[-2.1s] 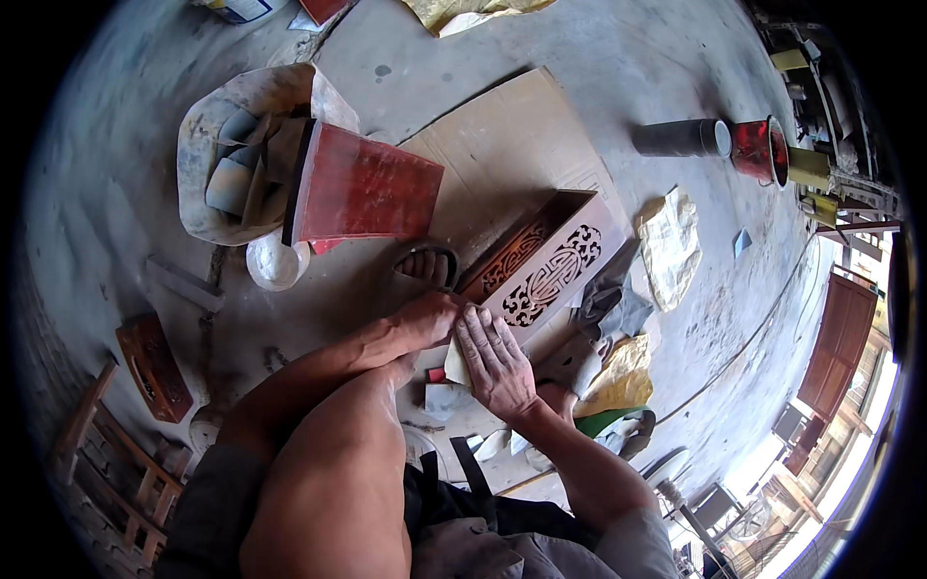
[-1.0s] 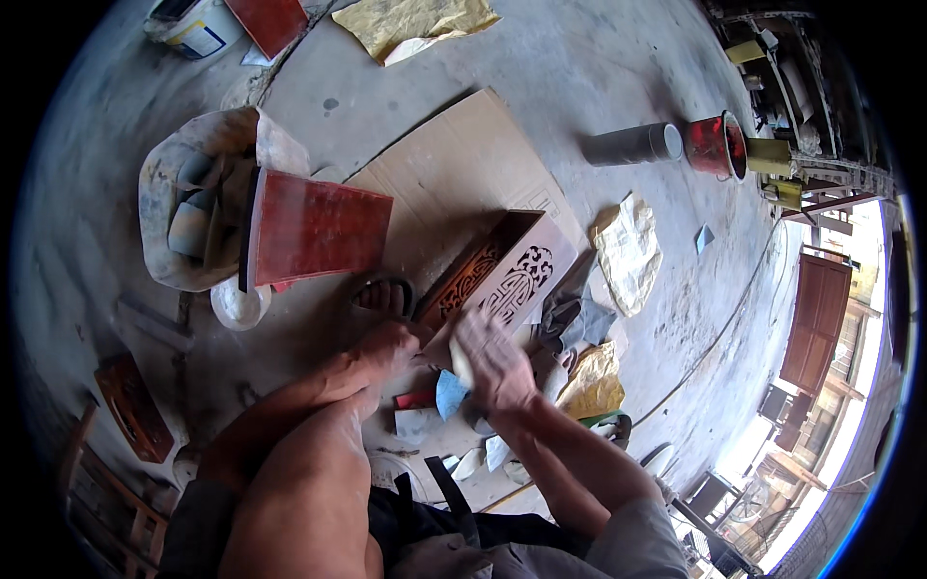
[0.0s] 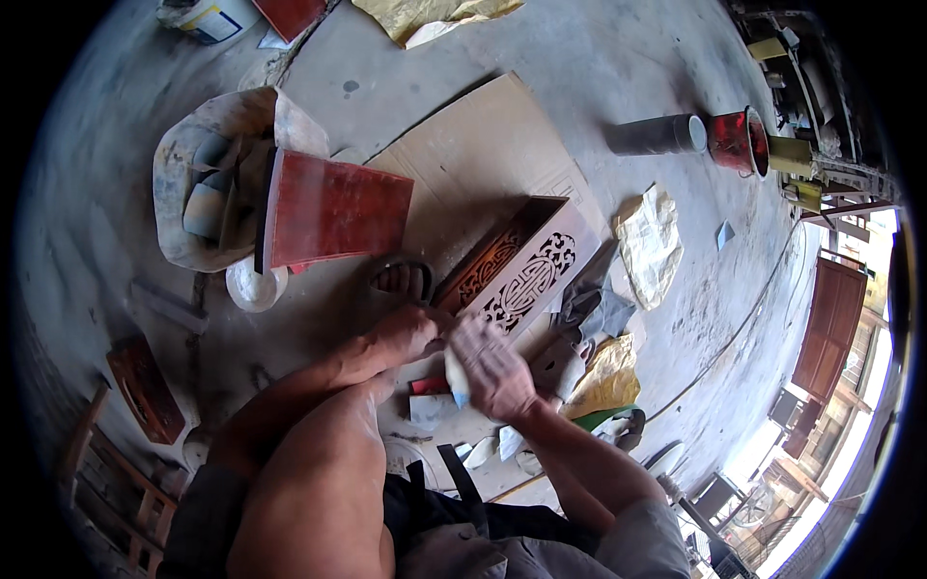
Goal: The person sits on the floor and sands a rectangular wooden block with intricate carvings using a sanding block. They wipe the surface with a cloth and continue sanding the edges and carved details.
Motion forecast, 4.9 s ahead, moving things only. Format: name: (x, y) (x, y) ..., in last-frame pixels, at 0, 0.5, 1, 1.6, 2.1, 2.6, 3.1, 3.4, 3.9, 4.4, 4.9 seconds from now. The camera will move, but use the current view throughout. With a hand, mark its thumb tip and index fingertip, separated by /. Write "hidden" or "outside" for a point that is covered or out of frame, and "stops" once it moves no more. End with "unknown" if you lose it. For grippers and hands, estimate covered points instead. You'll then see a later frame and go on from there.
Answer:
pale folded sandpaper: (458, 371) (508, 339) (475, 394) (527, 348) (512, 326) (586, 259) (597, 237) (605, 238) (448, 375) (458, 378) (498, 345)
right hand: (475, 365)/(455, 332) (514, 342)/(503, 305) (491, 394)/(471, 368) (529, 357)/(525, 317) (504, 349)/(526, 306) (564, 268)/(589, 238) (576, 240)/(590, 211) (591, 249)/(594, 217) (464, 373)/(444, 337) (475, 374)/(456, 342) (512, 347)/(488, 310)

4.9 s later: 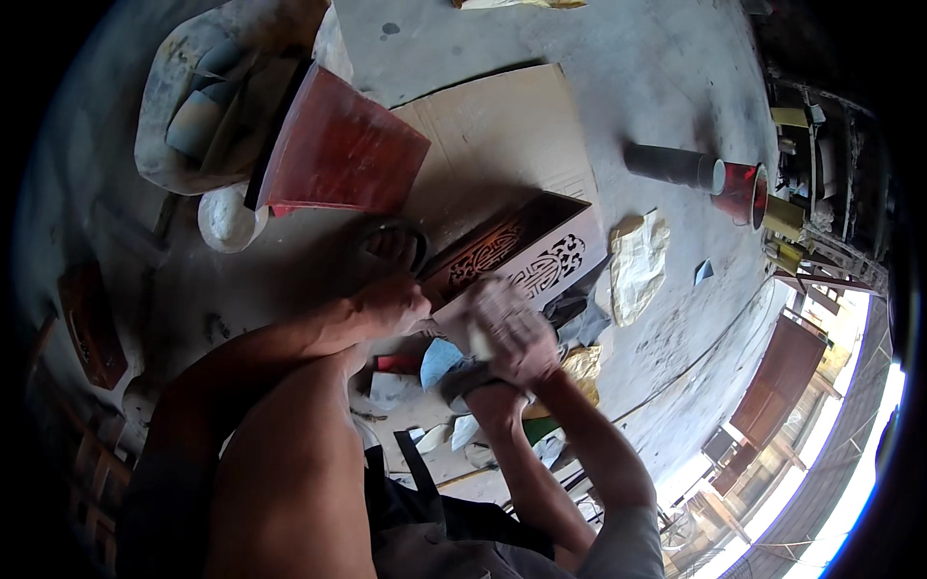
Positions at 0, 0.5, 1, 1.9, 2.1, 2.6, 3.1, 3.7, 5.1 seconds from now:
carved wooden box: (513, 263) (502, 271) (495, 270) (482, 264) (480, 264) (486, 267) (499, 268) (487, 265) (506, 267)
pale folded sandpaper: (481, 336) (577, 244) (546, 268) (560, 255) (526, 280) (517, 271) (487, 317) (473, 336) hidden
left hand: (412, 320)/(407, 319) (411, 328)/(402, 324) (397, 319)/(391, 318) (387, 315)/(384, 307) (386, 314)/(383, 308) (391, 314)/(388, 309) (409, 307)/(408, 302) (384, 309)/(380, 305) (407, 311)/(413, 285)
right hand: (493, 340)/(480, 297) (567, 251)/(586, 216) (546, 281)/(564, 233) (556, 272)/(579, 228) (531, 293)/(543, 248) (516, 287)/(537, 244) (496, 324)/(501, 280) (482, 345)/(483, 303) (476, 373)/(468, 338)

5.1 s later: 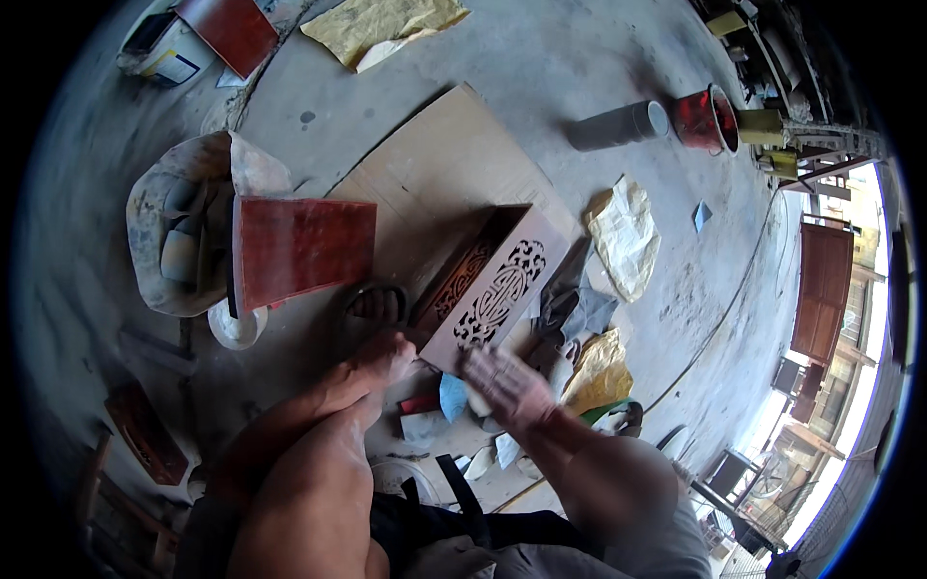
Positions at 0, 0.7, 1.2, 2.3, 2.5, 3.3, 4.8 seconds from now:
carved wooden box: (490, 287) (441, 258) (451, 238) (460, 242) (462, 243) (449, 237) (439, 236)
pale folded sandpaper: hidden (601, 300) (506, 357) (493, 289) (504, 271) (505, 304) (488, 288)
left hand: (412, 355)/(412, 330) (431, 355)/(438, 348) (477, 341)/(475, 323) (493, 300)/(499, 280) (506, 285)/(514, 266) (486, 301)/(533, 283) (472, 286)/(519, 264)
right hand: (490, 394)/(468, 364) (599, 316)/(599, 268) (522, 371)/(515, 356) (482, 320)/(525, 285) (482, 316)/(524, 284) (475, 313)/(514, 281) (475, 309)/(513, 278)

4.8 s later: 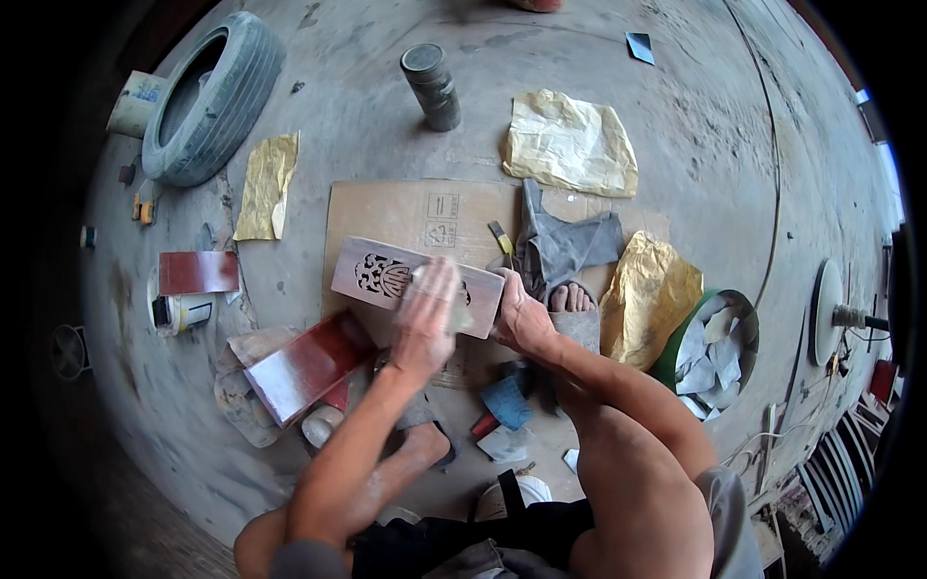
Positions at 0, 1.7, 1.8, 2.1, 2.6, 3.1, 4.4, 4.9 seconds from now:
carved wooden box: (416, 287) (424, 284) (426, 284) (432, 281) (450, 272) (445, 275) (455, 269) (447, 280)
pale folded sandpaper: (450, 305) (470, 342) (453, 339) (420, 326) (394, 305) (410, 295) (405, 263) (419, 267)
left hand: (442, 312)/(457, 270) (474, 355)/(482, 317) (463, 350)/(464, 311) (430, 344)/(425, 298) (419, 328)/(394, 287) (438, 310)/(423, 268) (428, 282)/(396, 238) (432, 273)/(398, 234)

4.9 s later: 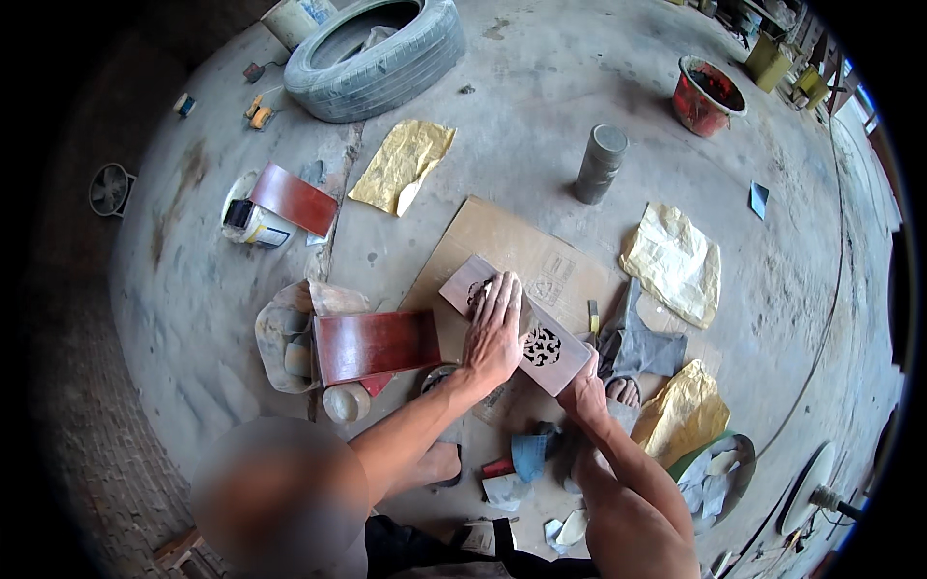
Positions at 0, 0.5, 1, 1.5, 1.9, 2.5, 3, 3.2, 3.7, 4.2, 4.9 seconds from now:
carved wooden box: (519, 326) (511, 315) (512, 323) (514, 330) (505, 335) stops
pale folded sandpaper: (510, 305) (566, 359) (446, 268) (449, 285) (423, 329) (440, 329) (453, 329) (451, 324) (462, 324) (493, 330) (508, 335)
left hand: (516, 316)/(506, 269) (562, 362)/(576, 325) (476, 290)/(466, 252) (459, 292)/(454, 267) (430, 331)/(421, 308) (464, 341)/(448, 305) (475, 342)/(460, 298) (471, 338)/(455, 297) (478, 336)/(461, 291) (501, 346)/(496, 301) (523, 357)/(537, 318)

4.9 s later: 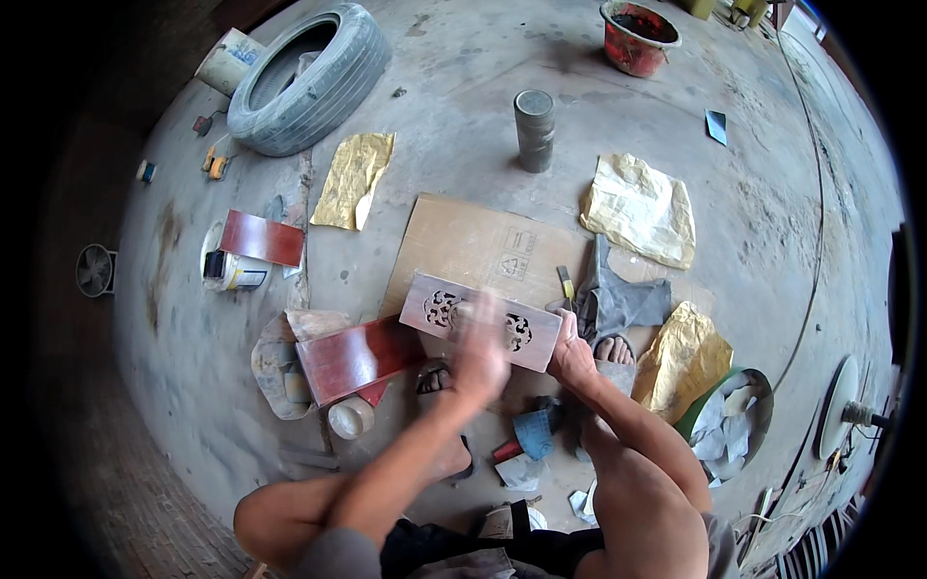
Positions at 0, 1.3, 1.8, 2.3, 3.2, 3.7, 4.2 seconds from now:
pale folded sandpaper: (481, 321) (507, 379) (518, 380) (548, 358) (518, 404) (517, 369) (464, 337)
left hand: (502, 339)/(504, 298) (510, 392)/(522, 354) (525, 393)/(541, 357) (533, 371)/(552, 332) (523, 414)/(517, 404) (518, 376)/(531, 365) (463, 344)/(472, 323)
right hand: (543, 344)/(561, 312) (540, 343)/(554, 313) (540, 345)/(552, 312) (540, 348)/(550, 312) (535, 403)/(537, 401) (545, 369)/(538, 377) (565, 353)/(562, 332)

